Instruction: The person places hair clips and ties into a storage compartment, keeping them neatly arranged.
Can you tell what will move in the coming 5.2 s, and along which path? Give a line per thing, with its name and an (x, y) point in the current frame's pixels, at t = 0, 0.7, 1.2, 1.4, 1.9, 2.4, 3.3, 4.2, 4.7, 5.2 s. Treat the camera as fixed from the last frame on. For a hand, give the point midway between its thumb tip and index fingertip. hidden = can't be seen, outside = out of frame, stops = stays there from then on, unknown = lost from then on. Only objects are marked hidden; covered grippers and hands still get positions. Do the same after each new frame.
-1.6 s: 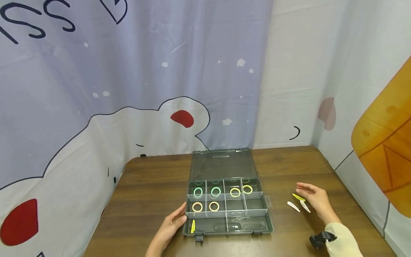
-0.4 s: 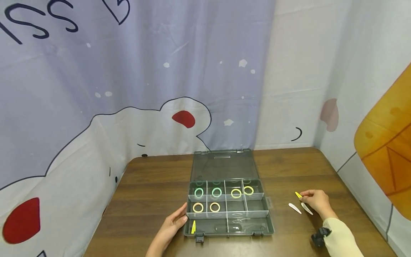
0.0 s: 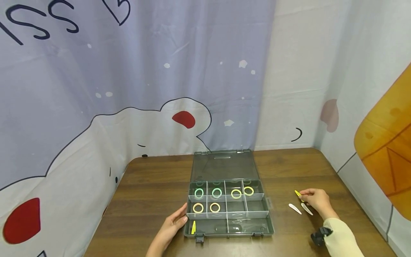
yellow hair clip: (299, 195) (272, 187) (250, 187) (239, 191) (214, 203) (200, 217) (196, 228) stops
right hand: (297, 195) (269, 185) (247, 185) (237, 189) (213, 200) (199, 215) (199, 224) (211, 206) (240, 189) (270, 188)

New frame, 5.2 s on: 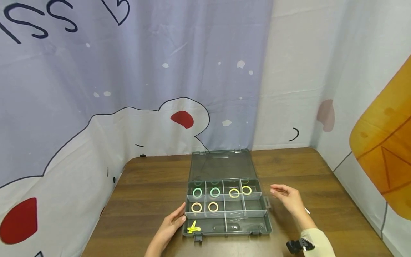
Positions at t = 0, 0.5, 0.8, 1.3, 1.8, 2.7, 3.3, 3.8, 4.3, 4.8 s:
white hair clip: (292, 207) (292, 207) (291, 206) (291, 206) (291, 205) (263, 194) (231, 198) (212, 210) (204, 218) (201, 223)
right hand: (268, 187) (288, 197) (288, 201) (287, 204) (287, 203) (259, 190) (228, 195) (209, 208) (201, 215) (199, 221)

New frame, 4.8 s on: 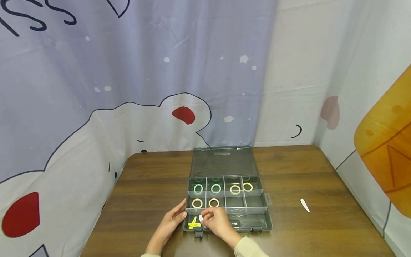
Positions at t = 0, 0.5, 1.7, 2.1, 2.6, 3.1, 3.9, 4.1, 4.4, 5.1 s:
white hair clip: (305, 205) (305, 205) (305, 205) (305, 205) (305, 205) (305, 204) (304, 202) (300, 199) (292, 195) (256, 198)
right hand: (200, 217) (203, 218) (262, 186) (292, 190) (301, 199) (301, 202) (300, 198) (295, 194) (287, 189) (252, 192)

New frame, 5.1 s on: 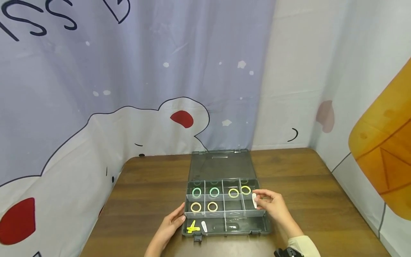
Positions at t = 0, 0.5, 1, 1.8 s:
white hair clip: (255, 201) (221, 208) (211, 218) (208, 224)
right hand: (251, 195) (218, 204) (207, 213) (206, 218)

